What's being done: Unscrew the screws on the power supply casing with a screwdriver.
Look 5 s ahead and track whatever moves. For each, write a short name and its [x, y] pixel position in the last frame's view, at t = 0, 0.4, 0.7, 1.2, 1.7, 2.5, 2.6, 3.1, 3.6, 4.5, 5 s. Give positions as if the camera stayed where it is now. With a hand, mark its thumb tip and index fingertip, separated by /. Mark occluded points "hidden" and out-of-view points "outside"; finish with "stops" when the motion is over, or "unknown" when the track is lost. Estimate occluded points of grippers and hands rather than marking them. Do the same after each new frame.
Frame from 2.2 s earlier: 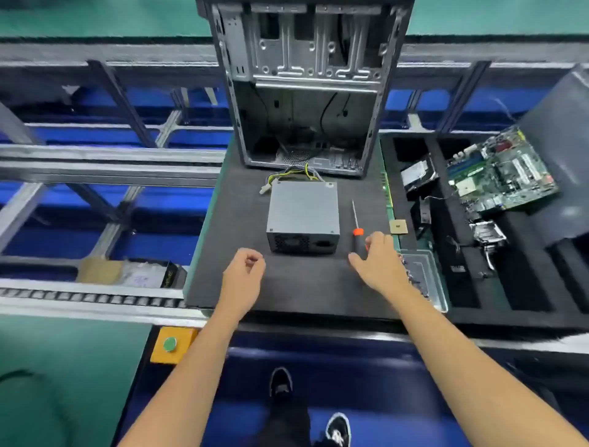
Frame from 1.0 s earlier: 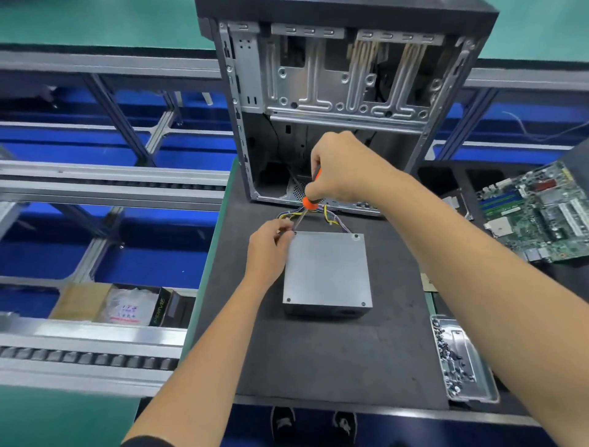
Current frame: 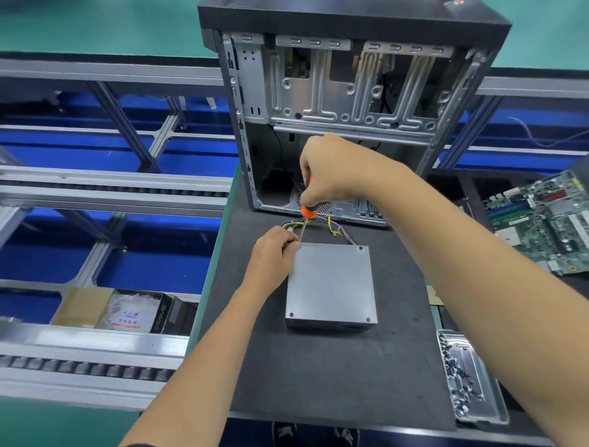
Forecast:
orange and black screwdriver: [308, 211] [304, 213] [295, 208] [299, 209] [295, 212] [298, 215] stops
right hand: [308, 198]/[318, 183] [290, 185]/[306, 183] [273, 196]/[292, 180] [283, 194]/[301, 192] [298, 204]/[276, 194] [296, 195]/[285, 193] [300, 195]/[285, 198] [297, 191]/[286, 181] [280, 179]/[285, 173] [305, 193]/[287, 189] [295, 195]/[280, 184]

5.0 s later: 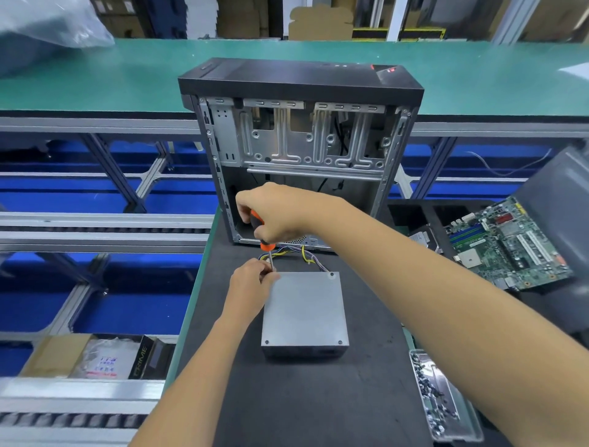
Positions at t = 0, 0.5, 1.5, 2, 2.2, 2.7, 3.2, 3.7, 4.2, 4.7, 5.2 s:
right hand: [262, 228]/[249, 218] [250, 209]/[279, 218] [264, 232]/[259, 223] [269, 227]/[273, 222] [262, 209]/[278, 214] [261, 218]/[268, 216] [269, 220]/[268, 213] [262, 219]/[262, 211] [268, 229]/[260, 218] [272, 228]/[270, 220] [269, 215]/[284, 212]

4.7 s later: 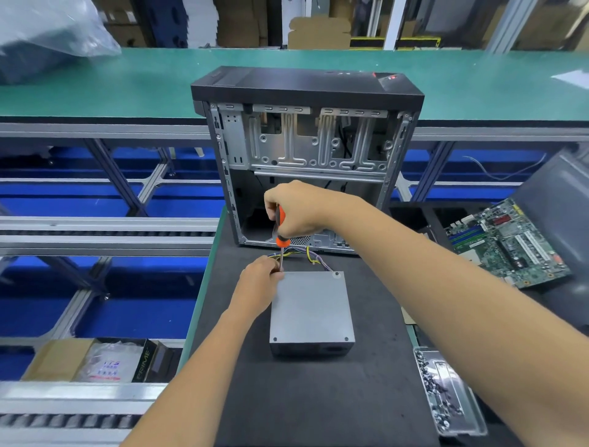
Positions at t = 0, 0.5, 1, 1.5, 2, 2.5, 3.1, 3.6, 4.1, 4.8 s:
orange and black screwdriver: [283, 240] [287, 239] [286, 242] [283, 242] [284, 242] [277, 241] [284, 239] [283, 228] [291, 254] [294, 256]
left hand: [278, 271]/[278, 274] [279, 269]/[275, 270] [276, 272]/[278, 271] [277, 272]/[278, 272] [278, 271]/[279, 272] [276, 270]/[279, 272] [279, 269]/[275, 270] [266, 268]/[264, 268] [234, 284]/[245, 286] [236, 280]/[239, 280]
right hand: [281, 227]/[278, 220] [278, 214]/[292, 211] [282, 229]/[290, 223] [278, 227]/[279, 220] [265, 210]/[287, 214] [270, 222]/[269, 216] [278, 216]/[284, 215] [285, 202]/[287, 202] [304, 250]/[309, 244] [307, 252]/[310, 247]

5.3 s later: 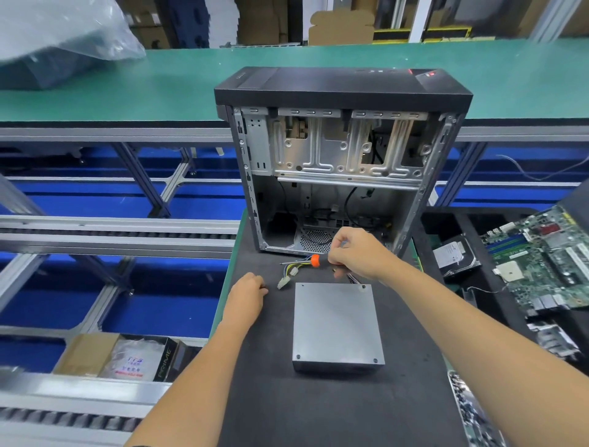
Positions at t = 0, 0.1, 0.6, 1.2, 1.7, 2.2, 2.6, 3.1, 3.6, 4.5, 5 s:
orange and black screwdriver: [318, 261] [321, 259] [373, 244] [391, 255] [383, 251] [385, 253] [387, 253] [386, 253] [380, 256] stops
left hand: [261, 285]/[260, 287] [258, 281]/[258, 285] [350, 278]/[353, 269] [363, 283]/[365, 284] [369, 282]/[365, 286] [361, 280]/[363, 285] [359, 281]/[365, 285] [361, 284]/[366, 286] [366, 283]/[364, 286] stops
right hand: [332, 256]/[334, 254] [335, 251]/[335, 252] [371, 216]/[384, 226] [382, 229]/[401, 236] [377, 222]/[389, 230] [378, 228]/[389, 233] [385, 237]/[389, 235] [381, 218]/[398, 230] [372, 252]/[371, 237] [386, 253]/[364, 246] [381, 238]/[378, 237]

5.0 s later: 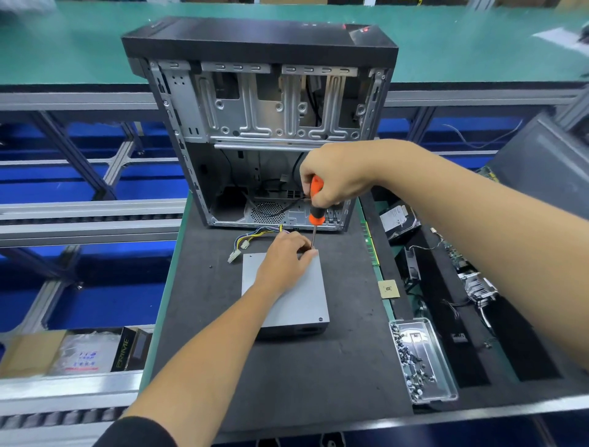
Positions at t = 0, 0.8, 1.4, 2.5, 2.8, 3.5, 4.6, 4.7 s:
right hand: [317, 199]/[315, 199] [299, 196]/[330, 192] [320, 211]/[315, 194] [318, 204]/[312, 190] [309, 187]/[313, 185] [321, 201]/[308, 187] [308, 179]/[319, 181] [316, 193]/[308, 186]

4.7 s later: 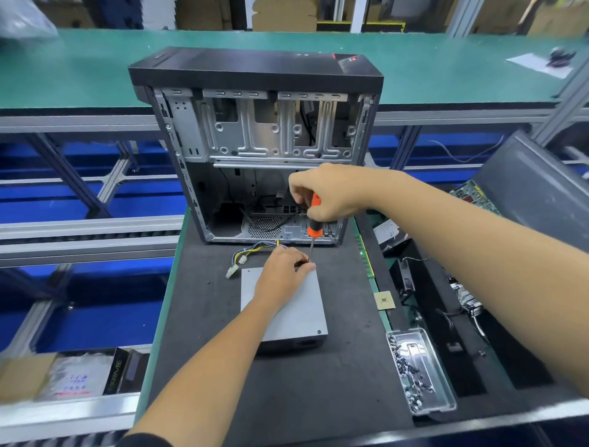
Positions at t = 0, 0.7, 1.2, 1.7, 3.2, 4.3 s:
orange and black screwdriver: [315, 229] [314, 228] [314, 229] [315, 231] [318, 226] [246, 265]
left hand: [312, 262]/[308, 269] [307, 262]/[309, 263] [306, 262]/[308, 264] [305, 262]/[308, 264] [306, 270]/[305, 271] [192, 284]/[196, 288]
right hand: [312, 209]/[304, 202] [306, 224]/[313, 204] [308, 219]/[309, 219] [295, 208]/[318, 206] [300, 198]/[320, 196] [250, 268]/[266, 264]

